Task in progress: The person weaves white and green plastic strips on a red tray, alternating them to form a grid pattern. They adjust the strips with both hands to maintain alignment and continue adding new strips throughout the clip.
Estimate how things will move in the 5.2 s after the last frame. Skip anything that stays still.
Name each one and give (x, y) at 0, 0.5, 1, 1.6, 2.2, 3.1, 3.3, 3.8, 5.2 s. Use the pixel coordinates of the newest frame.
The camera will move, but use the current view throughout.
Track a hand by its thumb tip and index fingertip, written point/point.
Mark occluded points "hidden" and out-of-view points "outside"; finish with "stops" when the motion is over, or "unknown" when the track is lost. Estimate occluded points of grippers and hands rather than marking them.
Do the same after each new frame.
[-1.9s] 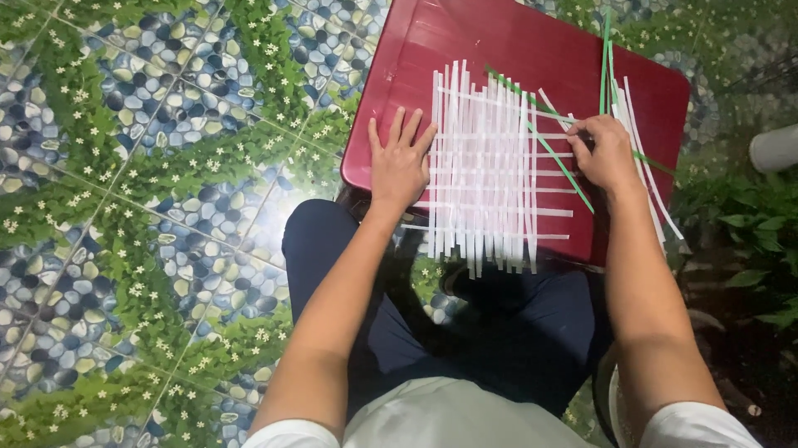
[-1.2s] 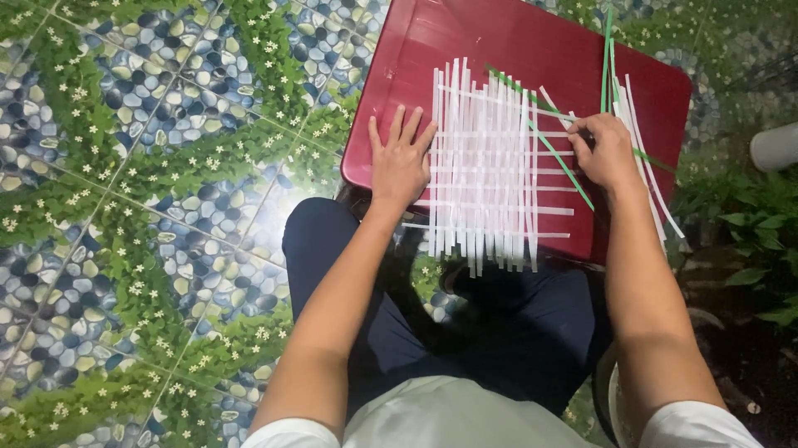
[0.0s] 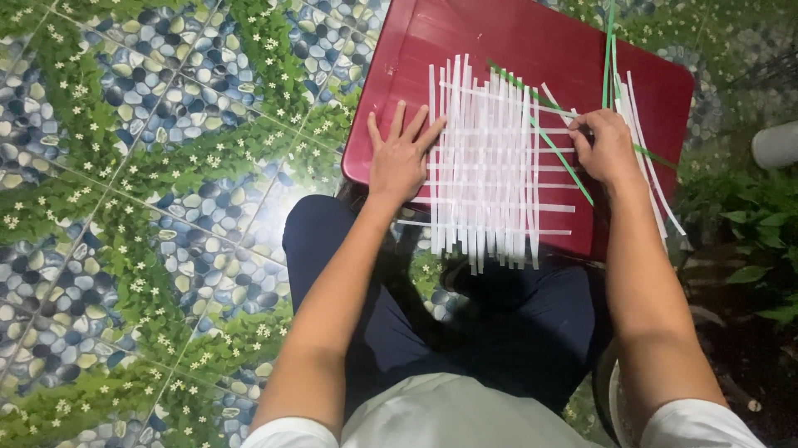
left hand: (421, 149)/(444, 119) (419, 138)/(427, 106) (419, 129)/(426, 95) (455, 149)/(448, 114) (451, 147)/(449, 114) (454, 145)/(451, 109) stops
right hand: (573, 135)/(574, 130) (572, 133)/(573, 129) (574, 134)/(573, 129) (574, 134)/(576, 128) (573, 133)/(575, 129) (570, 135)/(572, 130) (569, 136)/(572, 129) (567, 131)/(571, 126) (551, 124)/(548, 127)

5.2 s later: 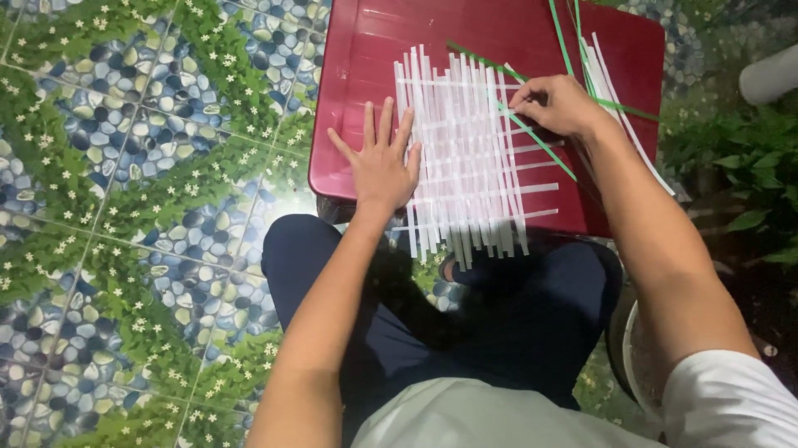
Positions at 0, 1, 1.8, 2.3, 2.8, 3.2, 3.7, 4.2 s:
white plastic strip: (471, 85) (480, 86) (487, 88) (487, 89) (483, 89) (484, 87) (485, 84) (484, 100)
right hand: (515, 106)/(513, 109) (509, 103)/(503, 95) (426, 108)/(433, 85) (417, 100)/(421, 80) (422, 99)/(423, 83) (429, 101)/(423, 87) (435, 105)/(424, 87) (440, 114)/(425, 92)

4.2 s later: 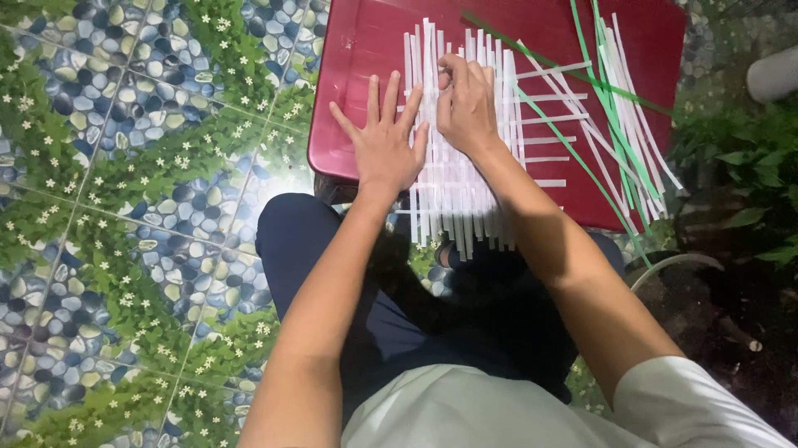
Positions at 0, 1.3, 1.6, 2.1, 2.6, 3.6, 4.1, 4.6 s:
white plastic strip: (501, 78) (507, 83) (509, 87) (502, 85) (504, 83) (479, 86) stops
left hand: (428, 123)/(420, 82) (433, 122)/(426, 81) (434, 122)/(427, 83) (425, 120)/(422, 84) (461, 121)/(463, 79) (511, 192)/(517, 161) (506, 192)/(515, 161) (504, 193)/(514, 160)
right hand: (453, 91)/(439, 67) (516, 99)/(497, 74) (516, 101)/(500, 72) (508, 99)/(494, 74) (549, 73)/(540, 53) (518, 93)/(511, 80) (513, 96)/(506, 82) (522, 83)/(514, 83)

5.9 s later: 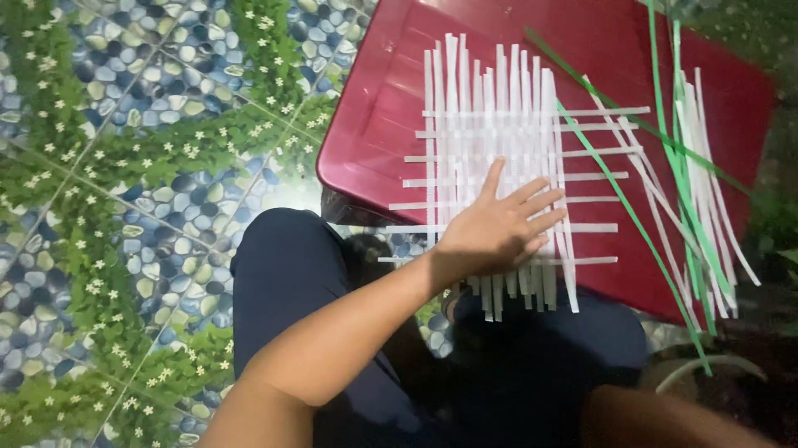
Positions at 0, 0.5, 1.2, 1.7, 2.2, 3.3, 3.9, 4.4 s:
white plastic strip: hidden hidden hidden hidden hidden (435, 424) (702, 200) (656, 142)
left hand: (542, 244)/(564, 212) (547, 235)/(567, 206) (546, 237)/(565, 195) (487, 125)/(495, 89) (503, 155)/(502, 111) (504, 164)/(502, 113) (468, 144)/(450, 91) (464, 143)/(441, 86)

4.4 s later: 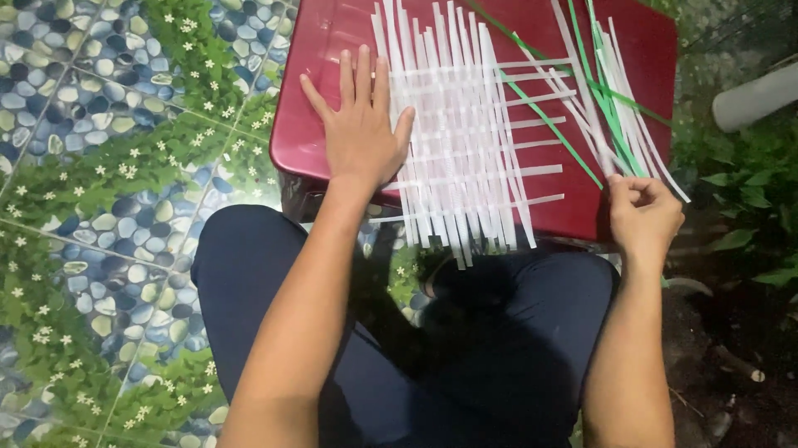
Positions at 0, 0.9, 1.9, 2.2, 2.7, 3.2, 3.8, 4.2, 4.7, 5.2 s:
left hand: (414, 107)/(383, 55) (378, 96)/(373, 53) (382, 92)/(373, 49) (381, 93)/(375, 51) (375, 93)/(371, 49) stops
right hand: (617, 178)/(617, 187) (403, 154)/(403, 106) (387, 137)/(384, 91) (388, 136)/(383, 90) (413, 113)/(420, 68) (422, 114)/(437, 62) (402, 131)/(399, 95) (396, 130)/(393, 90) (394, 130)/(397, 85) (393, 130)/(402, 85)

